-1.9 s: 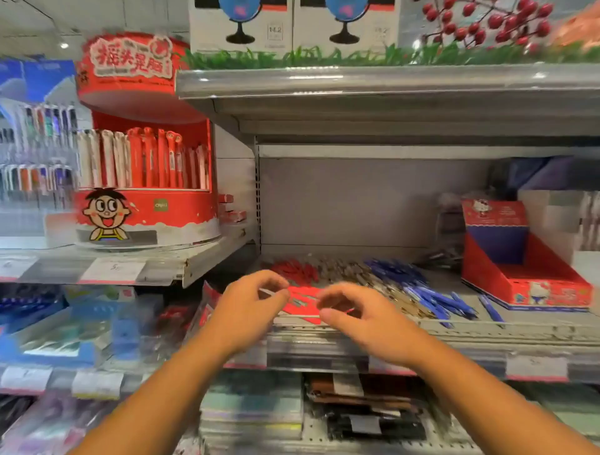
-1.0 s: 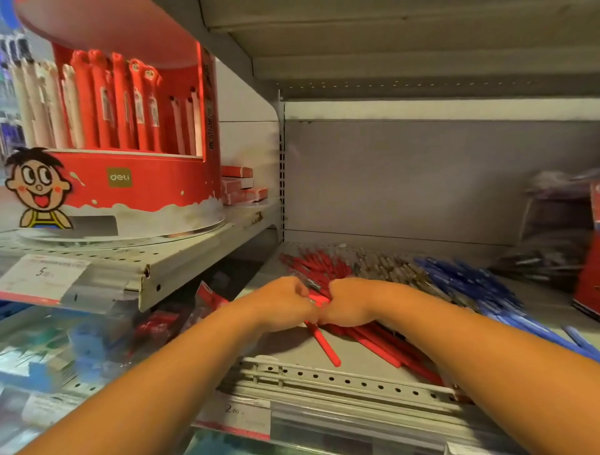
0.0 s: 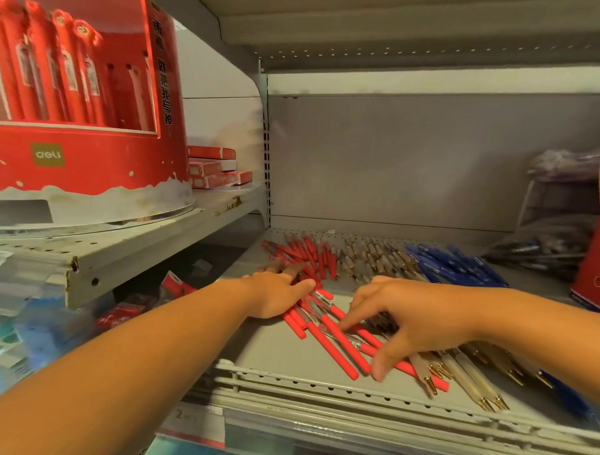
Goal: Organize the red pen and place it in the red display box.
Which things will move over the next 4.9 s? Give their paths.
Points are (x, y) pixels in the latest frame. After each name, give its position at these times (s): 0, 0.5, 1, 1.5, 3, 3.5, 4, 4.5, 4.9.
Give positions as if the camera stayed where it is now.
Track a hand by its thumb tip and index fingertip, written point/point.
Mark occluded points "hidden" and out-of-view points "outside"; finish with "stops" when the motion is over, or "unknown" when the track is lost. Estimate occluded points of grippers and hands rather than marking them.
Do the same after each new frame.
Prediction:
bunch of red pens: (328, 326) (308, 312) (303, 316) (290, 308) (296, 302) (296, 303) (297, 302) (314, 302) (316, 301)
handful of red pens: (307, 256) (307, 256) (307, 256) (307, 256) (316, 254) (324, 249) (350, 271) hidden hidden
left hand: (314, 279)/(300, 262) (304, 276)/(302, 261) (311, 276)/(307, 259) (315, 278)/(312, 254) (319, 274)/(306, 251) (319, 274)/(305, 254) (319, 271)/(308, 251) (327, 269)/(324, 254) (327, 269)/(322, 254)
right hand: (363, 372)/(325, 323) (321, 315)/(301, 302) (324, 361)/(295, 324) (293, 327)/(284, 300) (296, 254)/(302, 259) (308, 249)/(310, 253) (324, 263)/(325, 265) (338, 270)/(326, 268) (348, 347)/(320, 285)

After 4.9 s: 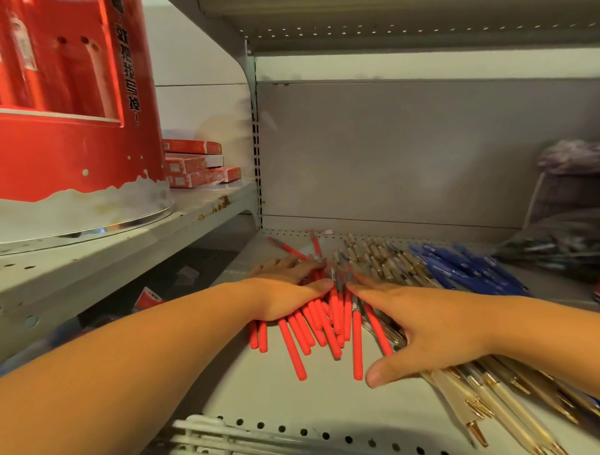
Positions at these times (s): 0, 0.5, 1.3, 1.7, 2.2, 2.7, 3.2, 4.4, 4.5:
bunch of red pens: (321, 319) (320, 316) (314, 312) (311, 309) (312, 310) (314, 318) (314, 321) (307, 311) (307, 314)
left hand: (330, 279)/(323, 260) (340, 278)/(334, 259) (330, 264)/(331, 257) (339, 259)/(331, 247) (344, 263)/(336, 262) (352, 281)/(348, 268) (351, 281)/(348, 268) (284, 269)/(282, 267) (291, 277)/(279, 277)
right hand: (366, 383)/(326, 301) (364, 325)/(359, 313) (347, 378)/(316, 291) (335, 376)/(324, 279) (345, 347)/(318, 284) (320, 230)/(324, 235) (309, 255)/(319, 253) (304, 269)/(303, 266) (304, 271)/(301, 273)

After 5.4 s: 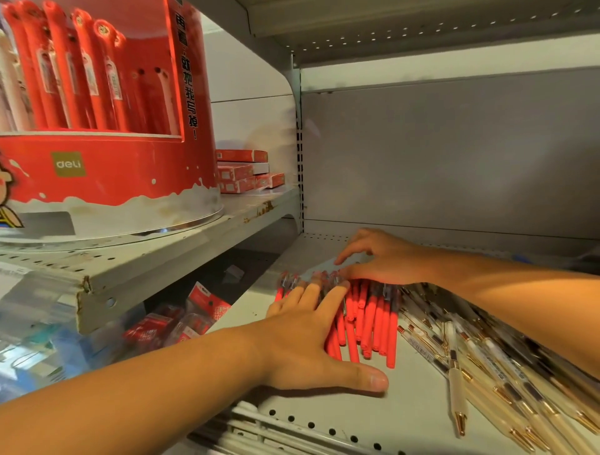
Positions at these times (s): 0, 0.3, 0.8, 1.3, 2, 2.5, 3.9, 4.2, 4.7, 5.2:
bunch of red pens: (349, 314) (351, 318) (350, 318) (356, 315) (343, 308) (341, 311) (372, 327) stops
bunch of clear gold-tipped pens: (487, 366) (487, 366) (487, 366) (487, 366) (487, 366) (487, 366) (498, 380) (518, 369) (526, 372) (513, 373)
left hand: (377, 379)/(353, 279) (380, 373)/(373, 289) (371, 362)/(374, 293) (379, 359)/(386, 296) (334, 288)/(300, 263) (354, 296)/(333, 277) (434, 307)/(424, 288) (449, 367)/(469, 315) (450, 361)/(469, 319) (443, 349)/(470, 316)
right hand: (337, 270)/(332, 264) (328, 271)/(324, 276) (334, 259)/(335, 269) (319, 250)/(316, 276) (372, 297)/(348, 264) (372, 331)/(337, 276) (440, 360)/(475, 302) (478, 382)/(489, 309) (484, 357)/(488, 299) (452, 390)/(493, 311)

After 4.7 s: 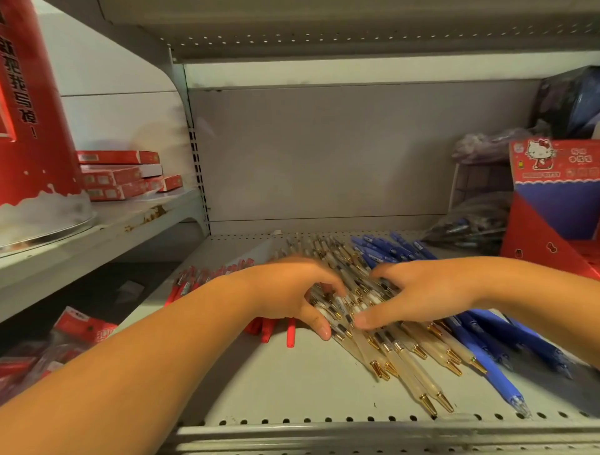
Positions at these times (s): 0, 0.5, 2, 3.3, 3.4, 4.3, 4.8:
bunch of clear gold-tipped pens: (375, 324) (367, 327) (364, 291) (318, 302) (320, 303) (322, 303) (323, 306)
left hand: (334, 330)/(349, 291) (329, 321)/(348, 289) (289, 297)/(287, 313) (347, 271)/(336, 256) (348, 271)/(335, 257) (347, 282)/(334, 266) (339, 282)/(332, 267)
right hand: (351, 319)/(362, 272) (328, 353)/(366, 281) (387, 285)/(388, 286) (365, 386)/(332, 319) (358, 375)/(331, 325) (339, 286)/(335, 288) (352, 307)/(363, 278)

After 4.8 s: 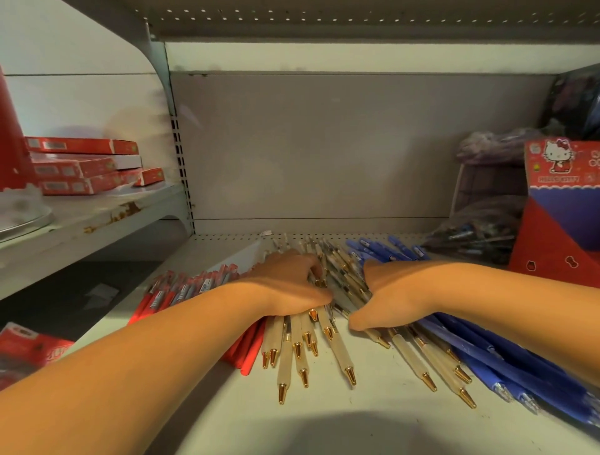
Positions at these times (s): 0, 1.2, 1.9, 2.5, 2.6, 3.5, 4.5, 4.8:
left hand: (333, 294)/(325, 275) (313, 236)/(301, 264) (301, 260)/(296, 237) (295, 262)/(301, 255) (297, 260)/(296, 265) (336, 277)/(325, 268) (339, 291)/(323, 269) (340, 281)/(319, 265)
right hand: (347, 325)/(359, 289) (294, 278)/(297, 280) (323, 298)/(302, 285) (329, 273)/(328, 273) (317, 269)/(319, 269) (337, 336)/(327, 331) (352, 319)/(352, 304) (347, 266)/(349, 270)

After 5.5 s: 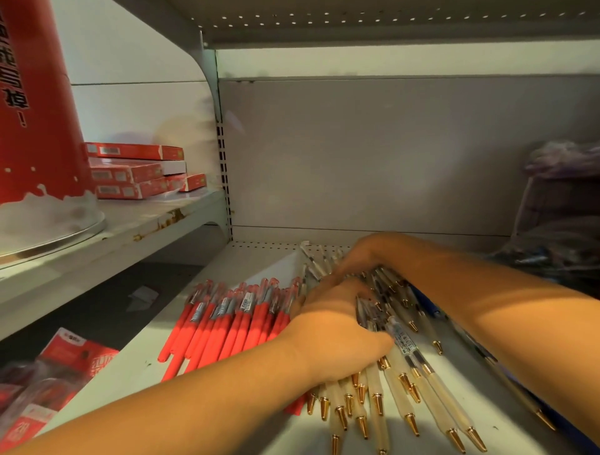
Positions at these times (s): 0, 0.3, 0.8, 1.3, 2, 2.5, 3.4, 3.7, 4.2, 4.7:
bunch of clear gold-tipped pens: (375, 361) (370, 357) (365, 353) (365, 361) (362, 364) (374, 363) (373, 368) (369, 365) (362, 363) (370, 365)
left hand: (391, 331)/(377, 286) (379, 304)/(374, 269) (367, 322)/(347, 297) (374, 327)/(347, 305) (368, 277)/(351, 250) (392, 275)/(380, 285) (421, 299)/(415, 301) (411, 316)/(418, 318) (416, 304)/(406, 307) (415, 310)/(416, 311)
right hand: (328, 283)/(343, 275) (340, 277)/(348, 277) (334, 290)/(347, 288) (349, 248)/(355, 243) (362, 336)/(365, 311) (412, 361)/(407, 332) (422, 336)/(402, 334) (427, 372)/(452, 356) outside/(440, 443) (483, 399)/(459, 368)

